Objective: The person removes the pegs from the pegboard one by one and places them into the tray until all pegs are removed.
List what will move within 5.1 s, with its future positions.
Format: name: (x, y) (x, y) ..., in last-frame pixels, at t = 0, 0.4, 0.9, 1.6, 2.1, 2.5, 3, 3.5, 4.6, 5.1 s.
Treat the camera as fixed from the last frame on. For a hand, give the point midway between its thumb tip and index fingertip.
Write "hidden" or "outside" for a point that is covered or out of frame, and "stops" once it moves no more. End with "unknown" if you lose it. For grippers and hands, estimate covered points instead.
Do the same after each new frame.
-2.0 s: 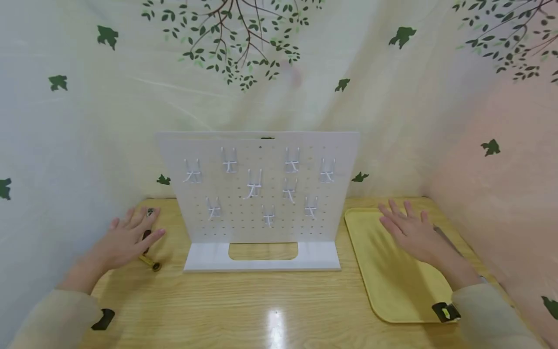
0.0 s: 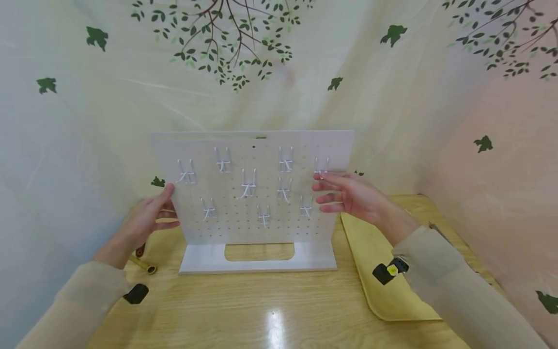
white peg hook: (321, 171) (321, 171) (321, 170) (322, 170) (321, 170) (323, 170) (340, 170) (375, 170) (366, 203) (360, 207)
right hand: (317, 178) (318, 178) (319, 178) (319, 177) (318, 177) (320, 177) (337, 181) (369, 182) (363, 212) (357, 218)

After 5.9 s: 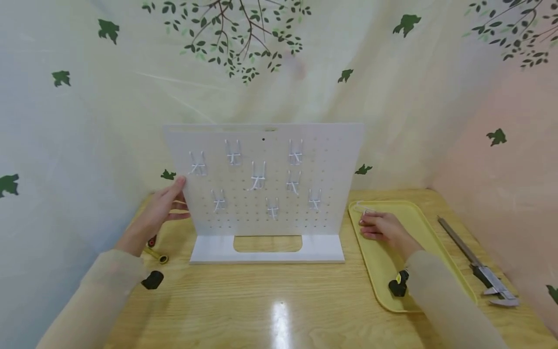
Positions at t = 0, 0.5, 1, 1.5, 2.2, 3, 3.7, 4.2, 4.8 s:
right hand: (362, 217) (362, 216) (363, 217) (362, 217) (363, 219) (368, 217) (352, 195) (319, 170) (297, 162)

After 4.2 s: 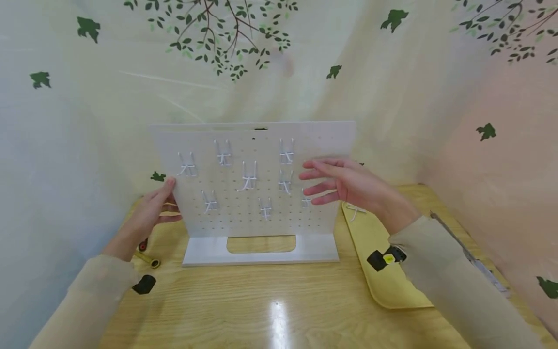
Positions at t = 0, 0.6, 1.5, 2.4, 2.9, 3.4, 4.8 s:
white peg hook: (286, 153) (286, 153) (287, 153) (287, 153) (286, 152) (287, 153) (386, 158)
right hand: (309, 167) (286, 160) (282, 160) (282, 159) (283, 158) (283, 160) (379, 170)

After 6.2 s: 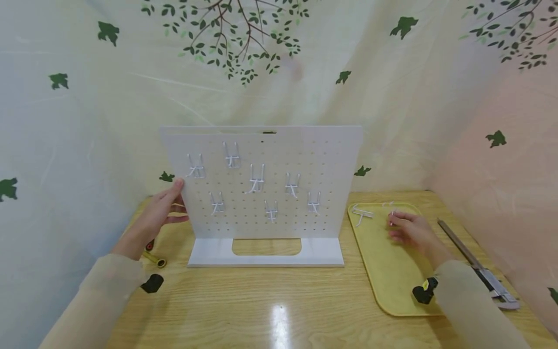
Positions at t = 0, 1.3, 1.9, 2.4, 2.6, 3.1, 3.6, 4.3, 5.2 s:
right hand: (387, 216) (384, 221) (386, 222) (377, 210) (365, 203) (323, 189) (295, 190) (288, 192) (288, 191)

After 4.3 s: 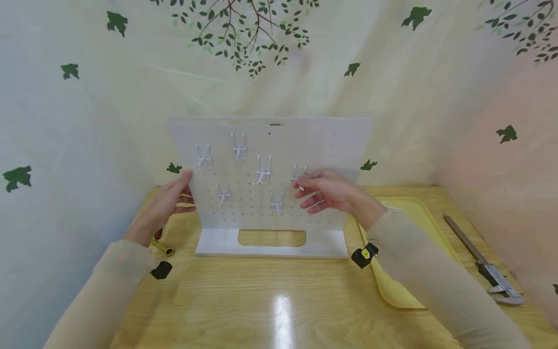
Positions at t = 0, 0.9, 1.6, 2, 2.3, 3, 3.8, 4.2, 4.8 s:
white peg hook: (298, 178) (299, 179) (299, 178) (299, 178) (298, 178) (299, 179) (298, 178) (295, 170) (330, 165)
right hand: (295, 185) (294, 185) (295, 185) (295, 185) (296, 185) (296, 185) (293, 185) (291, 179) (326, 176)

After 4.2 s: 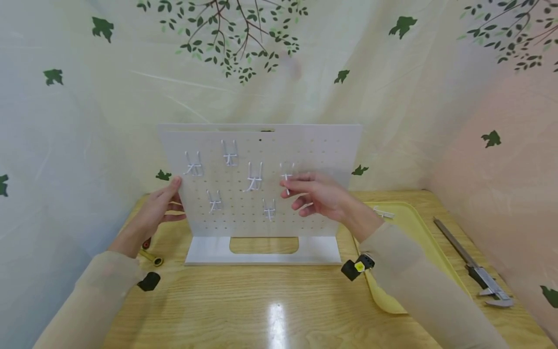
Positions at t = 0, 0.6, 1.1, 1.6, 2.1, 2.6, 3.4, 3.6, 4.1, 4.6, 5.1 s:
white peg hook: (287, 175) (322, 171) (385, 168) (416, 181) (417, 198) (409, 209) (405, 215) (405, 215) (404, 214) stops
right hand: (282, 185) (317, 182) (378, 181) (408, 192) (412, 206) (404, 215) (402, 223) stops

